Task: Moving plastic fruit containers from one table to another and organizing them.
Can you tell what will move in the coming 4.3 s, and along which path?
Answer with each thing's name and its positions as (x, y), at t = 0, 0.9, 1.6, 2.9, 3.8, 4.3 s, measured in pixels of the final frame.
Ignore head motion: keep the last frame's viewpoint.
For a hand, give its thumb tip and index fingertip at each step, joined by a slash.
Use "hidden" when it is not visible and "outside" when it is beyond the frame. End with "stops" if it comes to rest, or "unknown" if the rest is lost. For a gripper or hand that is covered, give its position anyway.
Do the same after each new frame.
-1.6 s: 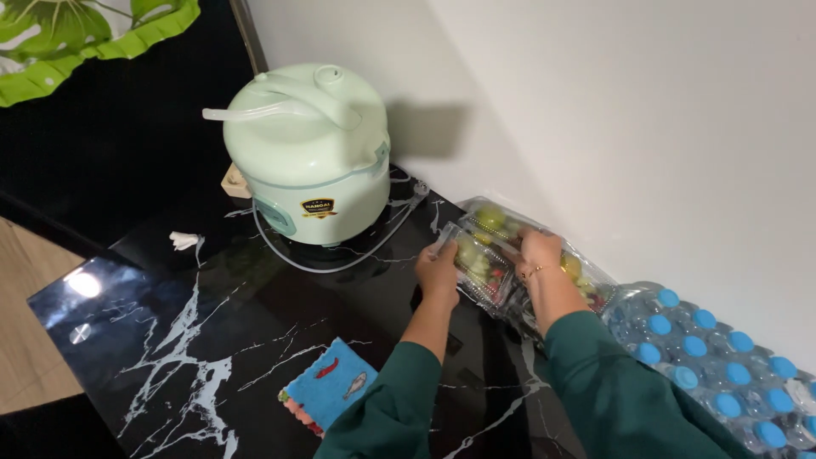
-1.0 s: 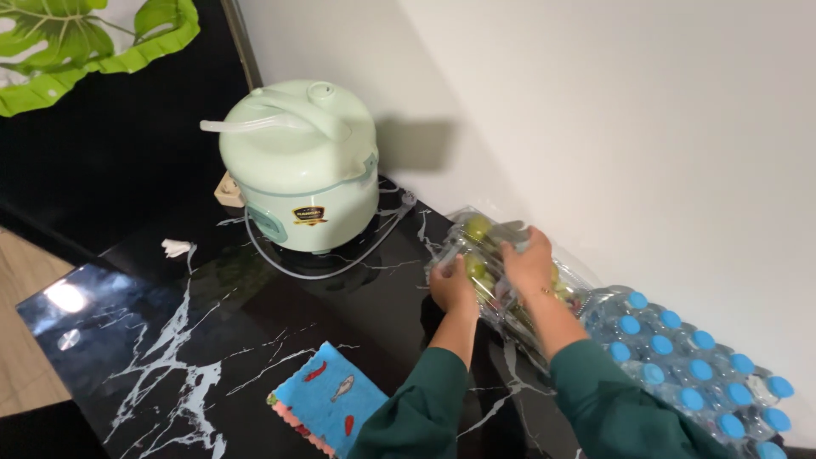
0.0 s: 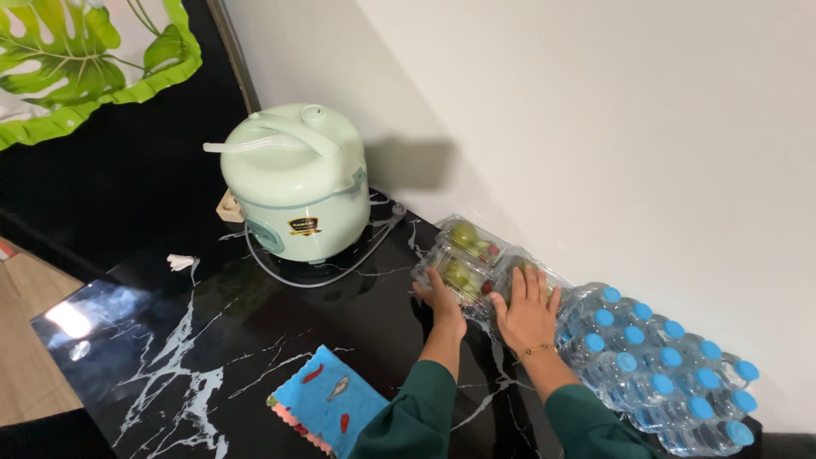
left hand: (427, 269)/(416, 283) (321, 335)/(303, 327) unknown
right hand: (494, 294)/(519, 267) (445, 451)/(465, 402) unknown

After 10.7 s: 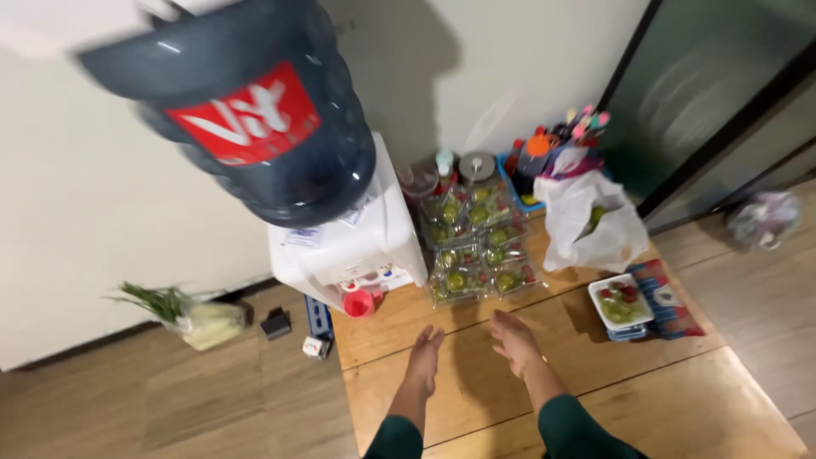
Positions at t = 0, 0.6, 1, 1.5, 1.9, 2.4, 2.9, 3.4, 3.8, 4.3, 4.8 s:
clear plastic fruit container with yellow-green citrus: (459, 282) (465, 281) (467, 292) (470, 316) (578, 359) hidden hidden hidden hidden hidden hidden
clear plastic fruit container: hidden (466, 290) (469, 300) (464, 305) (583, 356) hidden hidden hidden hidden hidden hidden
left hand: (440, 333)/(432, 327) (451, 287)/(441, 287) (458, 298)/(450, 297) (465, 338)/(452, 330) (563, 388)/(536, 358) unknown
right hand: (492, 319)/(494, 313) (491, 289)/(485, 300) (489, 294)/(480, 294) (497, 316)/(492, 310) (641, 371)/(637, 336) unknown

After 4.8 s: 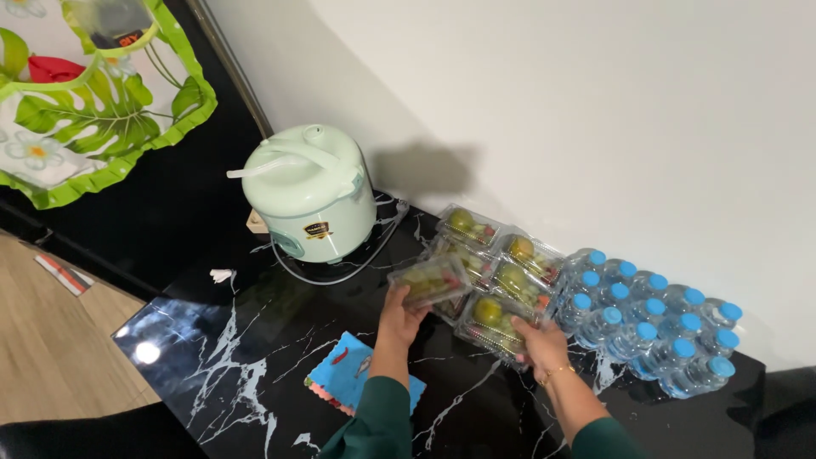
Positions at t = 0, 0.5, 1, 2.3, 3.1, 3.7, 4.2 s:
clear plastic fruit container with yellow-green citrus: (498, 324) (495, 325) (496, 325) (495, 321) outside hidden hidden
clear plastic fruit container: (430, 280) (424, 281) (429, 288) (432, 287) outside hidden hidden
left hand: (405, 287)/(402, 282) (426, 296)/(416, 292) (454, 298)/(441, 308) (424, 277)/(399, 308) outside outside outside
right hand: (515, 321)/(525, 312) (518, 329)/(535, 340) (522, 331)/(539, 342) (525, 331)/(552, 335) outside outside outside

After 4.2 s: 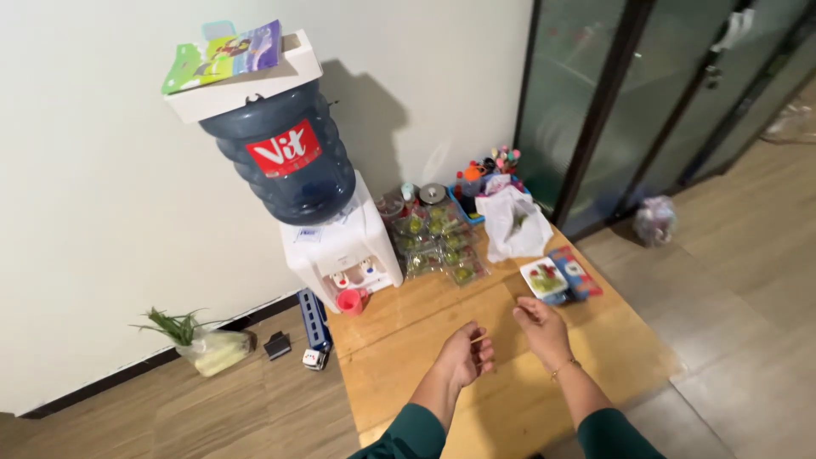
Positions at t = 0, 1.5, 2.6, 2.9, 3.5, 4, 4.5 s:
clear plastic fruit container with strawberries: (417, 221) (417, 221) (483, 189) (538, 227) outside hidden hidden
left hand: (474, 322)/(483, 331) (412, 251)/(413, 253) (453, 223)/(465, 216) (496, 241)/(508, 233) outside unknown
right hand: (516, 311)/(517, 301) (465, 223)/(465, 227) (522, 198)/(515, 199) (595, 250)/(587, 248) outside unknown

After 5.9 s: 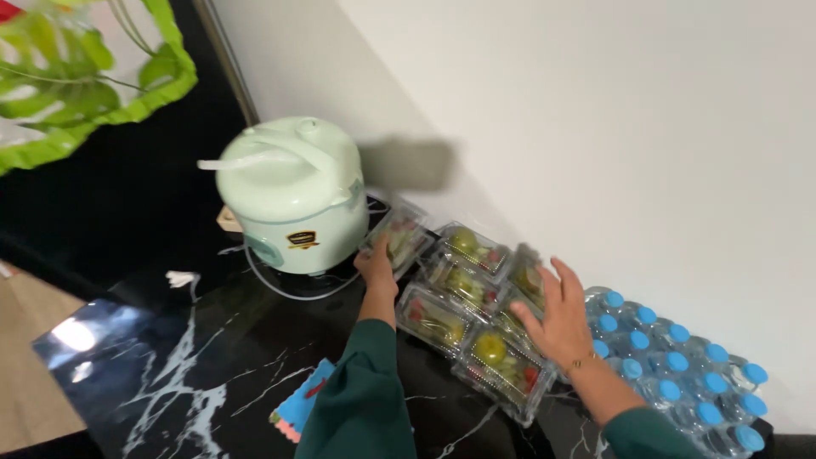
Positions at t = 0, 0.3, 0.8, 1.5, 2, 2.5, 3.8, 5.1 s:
clear plastic fruit container with strawberries: (398, 238) (416, 237) (424, 239) (422, 254) hidden hidden hidden hidden
left hand: (385, 235)/(366, 247) (404, 232)/(394, 244) (419, 241)/(409, 238) (384, 260)/(357, 261) outside unknown
right hand: (516, 304)/(544, 264) (517, 289)/(538, 253) (520, 297)/(539, 265) (537, 323)/(557, 281) outside unknown

